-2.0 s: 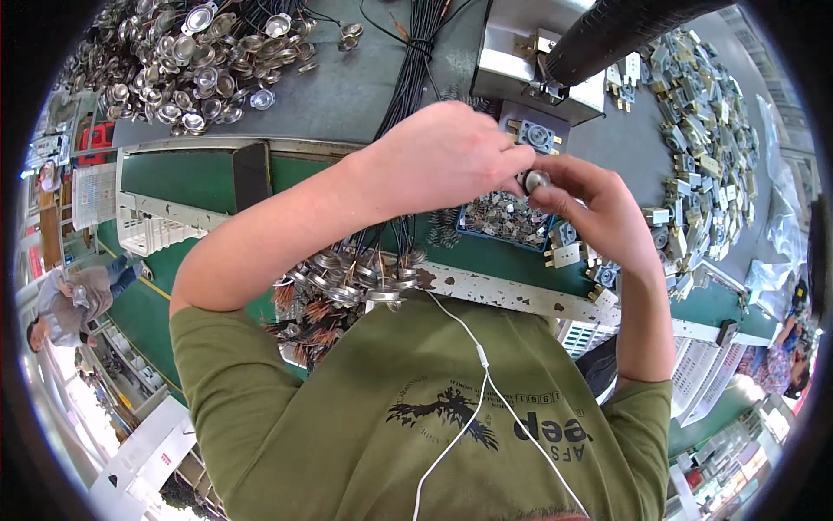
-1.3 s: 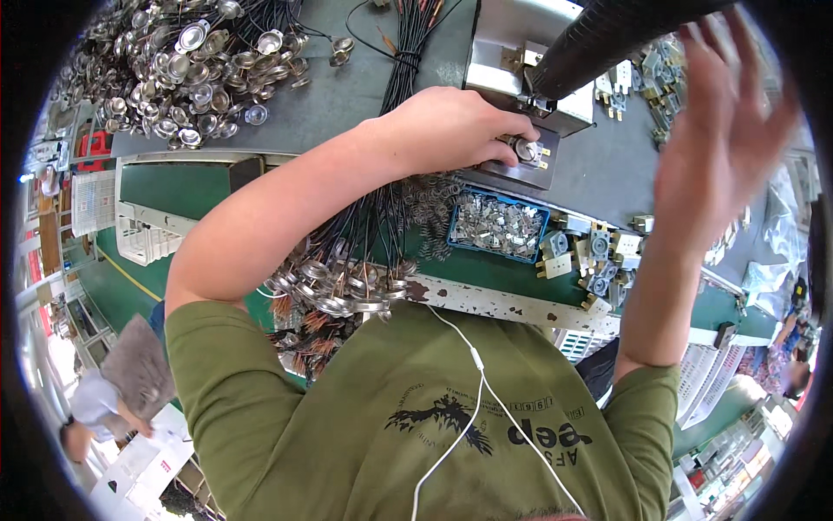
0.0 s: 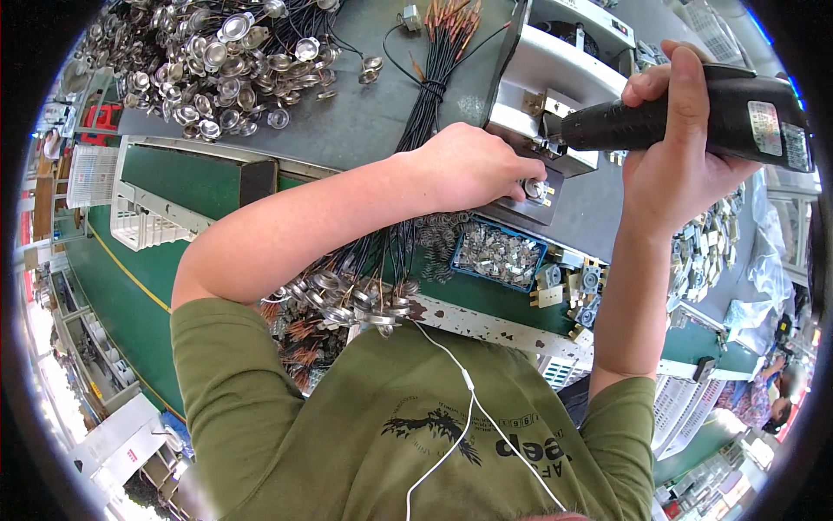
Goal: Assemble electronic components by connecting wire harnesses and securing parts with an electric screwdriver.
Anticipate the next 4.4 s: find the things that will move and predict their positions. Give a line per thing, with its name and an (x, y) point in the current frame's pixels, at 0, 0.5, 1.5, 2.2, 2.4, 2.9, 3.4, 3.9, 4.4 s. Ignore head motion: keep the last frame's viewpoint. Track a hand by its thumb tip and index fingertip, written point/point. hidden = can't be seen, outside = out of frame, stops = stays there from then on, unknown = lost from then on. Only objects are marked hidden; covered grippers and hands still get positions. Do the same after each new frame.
black electric screwdriver: (683, 117) (683, 118) (678, 102) (693, 186) (681, 183) (673, 175) (662, 169) (674, 197) (698, 153)
left hand: (515, 198)/(533, 178) (516, 195)/(524, 178) (512, 198)/(534, 178) (519, 202)/(535, 176) (522, 200)/(530, 176) (521, 200)/(526, 178) (522, 195)/(531, 175) (491, 268)/(481, 265) (497, 273)/(503, 266)
right hand: (682, 59)/(694, 57) (672, 52)/(683, 47) (654, 47)/(662, 45) (707, 125)/(695, 102) (688, 137)/(730, 109) (650, 132)/(737, 113) (615, 126)/(638, 100) (711, 149)/(700, 100) (710, 98)/(712, 83)

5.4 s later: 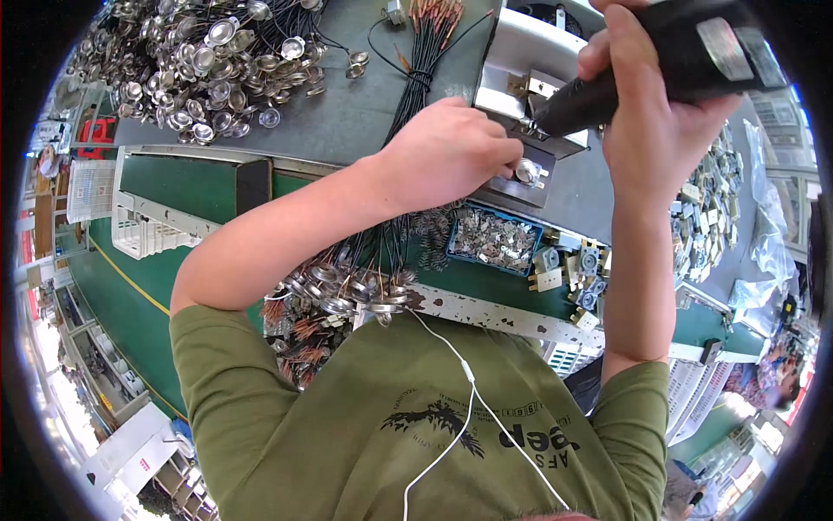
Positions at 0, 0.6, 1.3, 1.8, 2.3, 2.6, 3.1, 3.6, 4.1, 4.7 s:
black electric screwdriver: (657, 68) (654, 118) (625, 85) (592, 66) (630, 94) (622, 95) (702, 153) (662, 72) stops
thermostat body with brass terminals: (528, 173) (528, 173) (528, 173) (529, 170) (532, 173) (532, 176) (533, 190) (444, 98) (340, 22) (340, 22)
metal disc with black wire: (526, 171) (526, 171) (526, 171) (528, 168) (530, 171) (530, 174) (532, 188) hidden hidden hidden
left hand: (502, 172)/(499, 166) (495, 177)/(499, 170) (500, 178)/(501, 174) (504, 170)/(503, 150) (507, 178)/(497, 155) (509, 180)/(499, 157) (509, 193)/(535, 180) (400, 11)/(396, 3) (428, 131)/(430, 118) (431, 154)/(437, 138)
right hand: (613, 28)/(625, 8) (607, 74)/(700, 36) (557, 52)/(613, 36) (537, 49)/(546, 39) (547, 71)/(559, 68) (540, 78)/(553, 69) (719, 129)/(710, 79) (685, 198)/(692, 185) (662, 209)/(663, 200) (637, 208)/(636, 176)

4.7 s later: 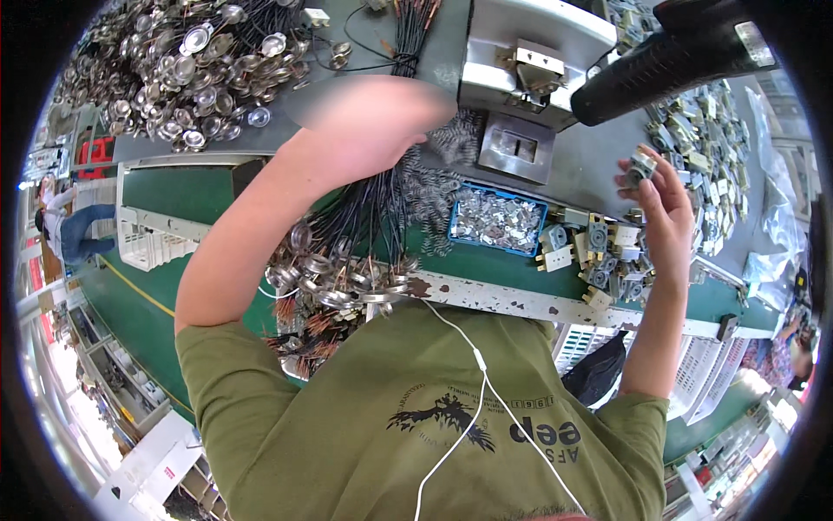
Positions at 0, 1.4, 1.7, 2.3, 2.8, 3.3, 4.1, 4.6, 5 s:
thermostat body with brass terminals: (638, 171) (523, 145) (517, 145) hidden hidden hidden hidden hidden hidden
small coil spring: hidden (450, 117) (457, 114) (461, 109) (463, 113) (479, 132) (468, 118) (459, 111) (478, 125)
left hand: (421, 139)/(426, 122) (437, 119)/(450, 107) (442, 119)/(459, 101) (455, 116)/(463, 102) (462, 123)/(463, 97) (463, 135)/(480, 127) (460, 123)/(468, 103) (460, 125)/(483, 83) (457, 134)/(488, 106)
right hand: (642, 179)/(638, 145) (534, 165)/(533, 136) (531, 161)/(526, 128) (486, 117)/(479, 118) (478, 126)/(472, 108) (494, 106)/(480, 138) (495, 108)/(476, 114) (486, 119)/(477, 106) (489, 113)/(475, 125)

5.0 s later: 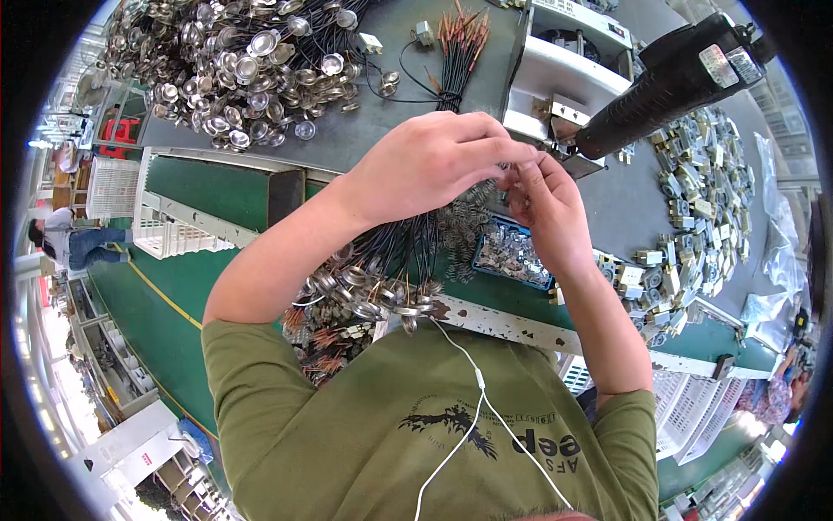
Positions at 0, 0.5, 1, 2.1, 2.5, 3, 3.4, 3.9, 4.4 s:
metal disc with black wire: hidden hidden hidden hidden (559, 265) (568, 270) (595, 207) (553, 211) (547, 220)
left hand: (492, 173)/(522, 151) (495, 182)/(527, 186) (443, 128)/(457, 113) (533, 191)/(536, 176) (533, 190)/(543, 184) (538, 194)/(542, 183) (524, 206)/(533, 191) (500, 196)/(519, 190) (520, 233)/(512, 204)
right hand: (520, 156)/(506, 165) (524, 151)/(503, 172) (509, 186)/(506, 152) (553, 244)/(551, 216) (539, 271)/(549, 237) (545, 268)/(564, 250) (581, 211)/(599, 181) (562, 212)/(546, 196) (549, 237)/(537, 206)

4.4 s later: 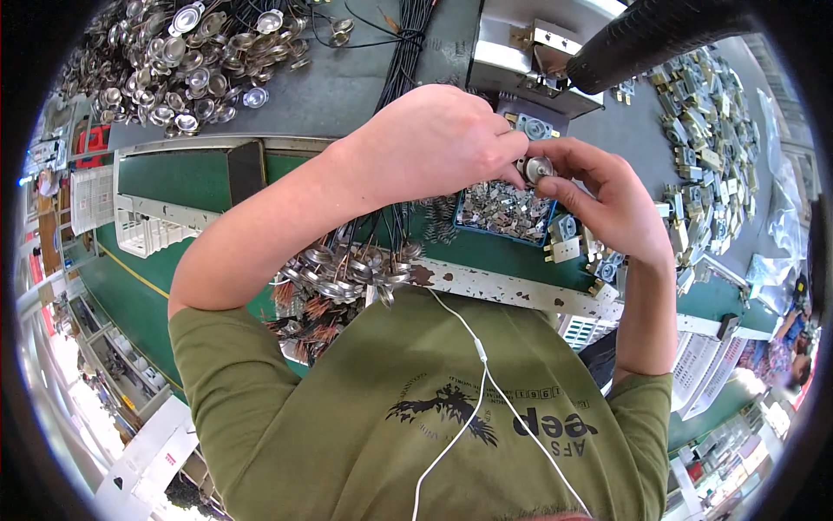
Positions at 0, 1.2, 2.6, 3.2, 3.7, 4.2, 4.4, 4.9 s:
black electric screwdriver: (651, 33) (721, 92) (693, 58) (686, 101) (679, 101) (675, 111) (670, 101) (697, 137)
metal disc with black wire: (539, 169) (536, 132) stops
left hand: (507, 184)/(496, 151) (520, 145)/(530, 123) (517, 146)/(532, 124) (522, 145)/(537, 121) (518, 146)/(531, 122) (517, 145)/(534, 125) (517, 140)/(534, 122) (502, 216)/(496, 214)

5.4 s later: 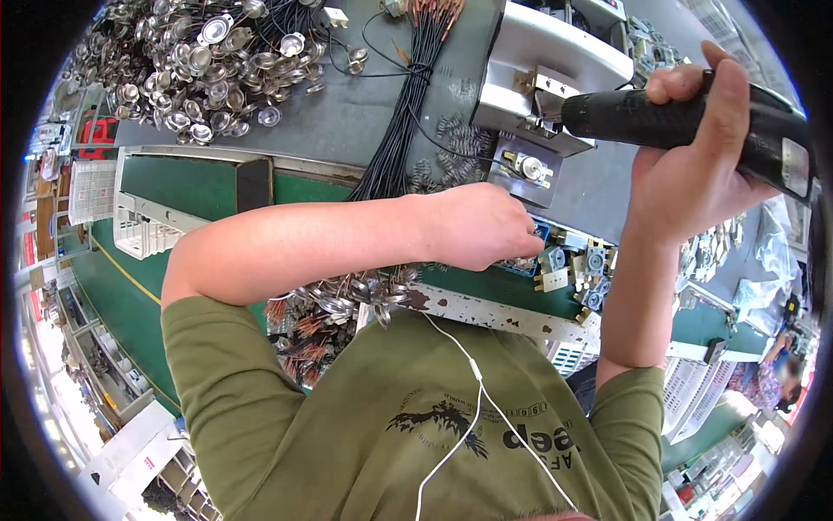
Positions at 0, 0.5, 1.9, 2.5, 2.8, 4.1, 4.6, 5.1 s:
black electric screwdriver: (690, 126) (676, 85) (657, 115) (627, 99) (628, 102) (679, 68) stops
left hand: (499, 254)/(512, 248) (512, 248)/(521, 244) (503, 179)/(507, 172) (511, 177)/(500, 154) (505, 180)/(497, 154) unknown
right hand: (720, 67)/(717, 58) (657, 15)/(660, 7) (582, 67)/(609, 55) (550, 64)/(572, 51) (576, 64)/(581, 46) unknown

